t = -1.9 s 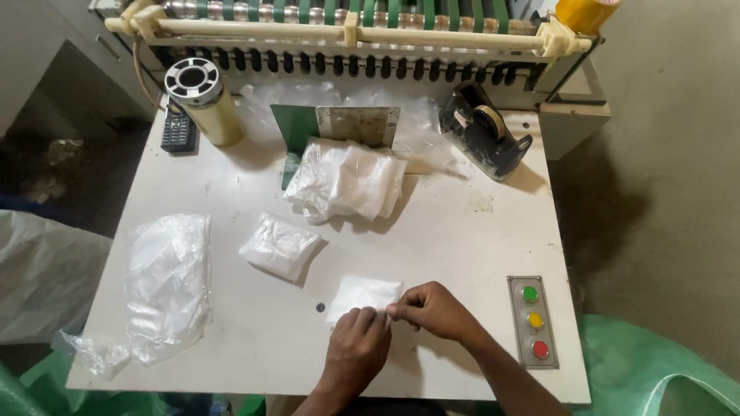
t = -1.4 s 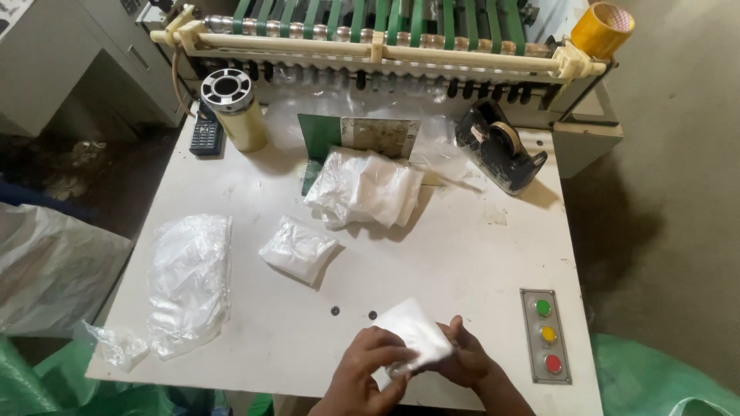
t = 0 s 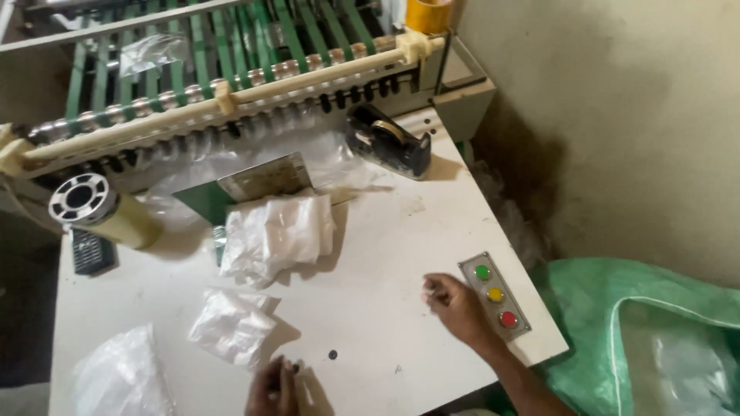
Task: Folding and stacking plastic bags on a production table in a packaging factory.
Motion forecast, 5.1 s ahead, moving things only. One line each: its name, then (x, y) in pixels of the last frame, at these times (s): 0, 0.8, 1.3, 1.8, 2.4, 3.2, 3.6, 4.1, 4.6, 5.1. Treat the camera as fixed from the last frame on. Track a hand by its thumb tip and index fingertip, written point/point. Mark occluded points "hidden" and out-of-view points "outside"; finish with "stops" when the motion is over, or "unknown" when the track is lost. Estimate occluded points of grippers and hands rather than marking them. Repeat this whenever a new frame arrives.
stack of clear plastic bags: hidden hidden hidden (187, 183) (151, 192) (363, 361) (358, 295) (368, 341) (362, 337) (375, 369)
stack of clear plastic bags: hidden hidden hidden (305, 156) (337, 173) (405, 239) stops
right hand: (424, 297)/(423, 279) (452, 280)/(476, 252) (389, 186)/(399, 181) (304, 136)/(336, 142) (355, 185)/(348, 170) (400, 347)/(374, 328) (372, 314)/(376, 301) (395, 346)/(389, 319) (371, 355)/(361, 321) (373, 383)/(363, 348)

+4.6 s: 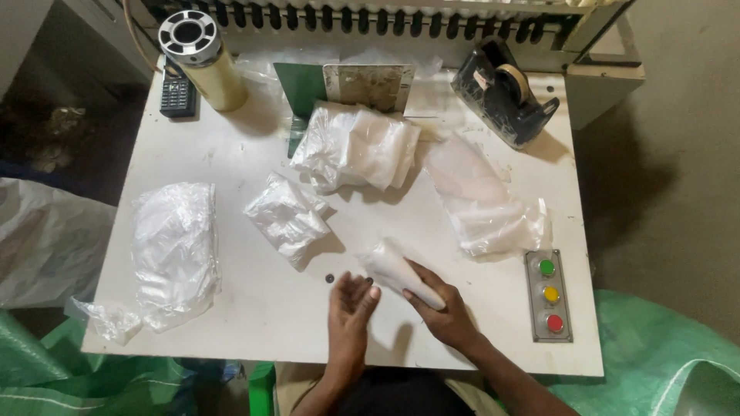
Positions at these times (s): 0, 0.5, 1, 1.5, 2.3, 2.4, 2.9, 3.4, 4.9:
stack of clear plastic bags: (401, 275) (404, 307) (430, 298) (509, 299) (420, 319) (425, 318) (430, 281) (413, 277) (375, 301)
single clear wrapper bag: hidden hidden (172, 252) (415, 303) (396, 290) (404, 296) (422, 256) (403, 267) (398, 297)
left hand: (375, 290)/(350, 272) (346, 294)/(341, 272) (159, 275)/(157, 277) (391, 279)/(416, 288) (386, 313)/(384, 307) (388, 316)/(387, 302) (397, 282)/(397, 285) (414, 305)/(415, 302) (376, 314)/(374, 269)
right hand: (405, 294)/(405, 260) (399, 319)/(398, 284) (433, 311)/(428, 289) (510, 310)/(511, 281) (442, 369)/(416, 308) (446, 318)/(436, 304) (440, 294)/(443, 269) (421, 298)/(428, 277) (347, 297)/(352, 254)

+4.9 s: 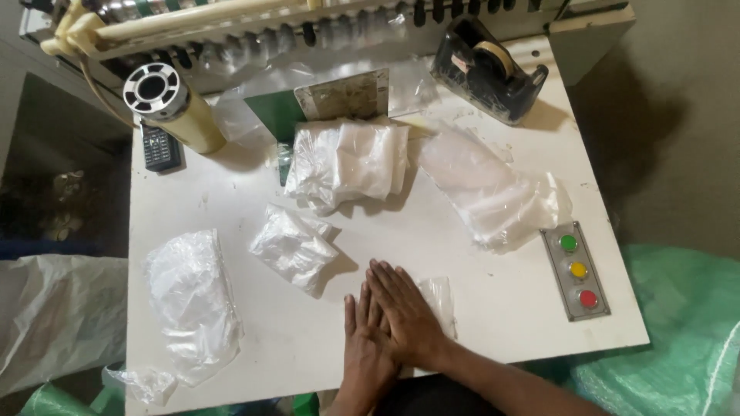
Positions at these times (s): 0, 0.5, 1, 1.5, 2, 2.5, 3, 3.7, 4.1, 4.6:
stack of clear plastic bags: (399, 318) (390, 302) (412, 332) (398, 323) (424, 362) (404, 340) (357, 304) (409, 280) (394, 320) (302, 233)
single clear wrapper bag: (422, 310) (397, 300) (412, 331) (400, 322) (426, 360) (403, 339) (357, 304) (408, 280) (396, 317) (304, 232)
left hand: (403, 328)/(392, 285) (449, 325)/(442, 320) (391, 311)/(396, 316) (379, 318)/(352, 297) (408, 337)/(397, 329) (386, 328)/(380, 337) (356, 318)/(357, 321) (432, 298)/(434, 292) (367, 303)/(371, 311) (322, 320)/(324, 314)
right hand: (371, 319)/(367, 275) (461, 290)/(451, 253) (449, 328)/(441, 312) (413, 291)/(411, 259) (414, 334)/(413, 319) (451, 244)/(445, 245) (534, 56)/(529, 65) (437, 279)/(454, 291) (420, 312)/(429, 303) (343, 243)/(331, 229)

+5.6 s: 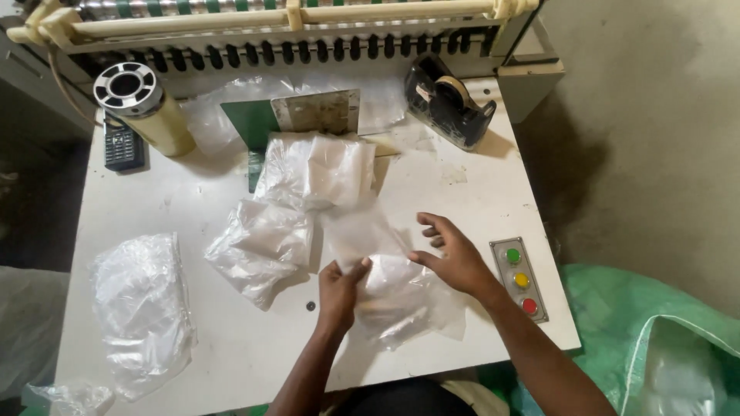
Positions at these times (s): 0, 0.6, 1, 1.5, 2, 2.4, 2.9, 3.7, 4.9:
stack of clear plastic bags: (387, 281) (344, 284) (380, 308) (400, 326) (386, 298) (380, 285) (380, 299) (416, 309) (427, 318)
single clear wrapper bag: hidden hidden hidden hidden hidden hidden hidden (137, 306) (423, 263)
left hand: (371, 257)/(365, 259) (336, 284)/(334, 280) (362, 288)/(365, 281) (386, 323)/(385, 301) (382, 303)/(381, 300) (366, 285)/(367, 269) (368, 298)/(365, 296) (161, 329)/(162, 331) (406, 290)/(389, 297)
right hand: (412, 262)/(422, 220) (472, 261)/(470, 251) (420, 285)/(399, 288) (400, 307)/(412, 299) (403, 311)/(395, 295) (389, 327)/(383, 282) (382, 319)/(386, 281) (414, 317)/(407, 293) (428, 337)/(420, 296)

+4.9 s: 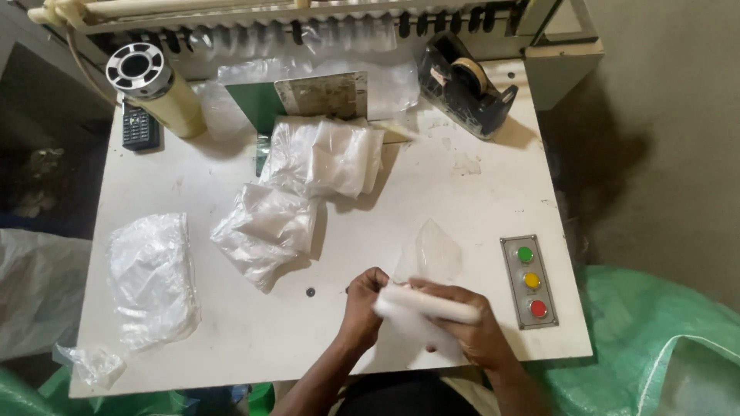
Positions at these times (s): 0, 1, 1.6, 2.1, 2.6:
stack of clear plastic bags: (424, 314) (392, 266) (383, 289) (382, 282) (406, 305)
single clear wrapper bag: (425, 257) (391, 260) (388, 289) (408, 284) (406, 305)
left hand: (407, 284)/(388, 290) (424, 312)/(428, 309) (396, 307)/(390, 268) (383, 292)/(383, 254) (377, 286)/(377, 296)
right hand: (423, 334)/(418, 291) (412, 281)/(406, 279) (424, 277)/(409, 280) (364, 267)/(366, 234) (416, 326)/(409, 308)

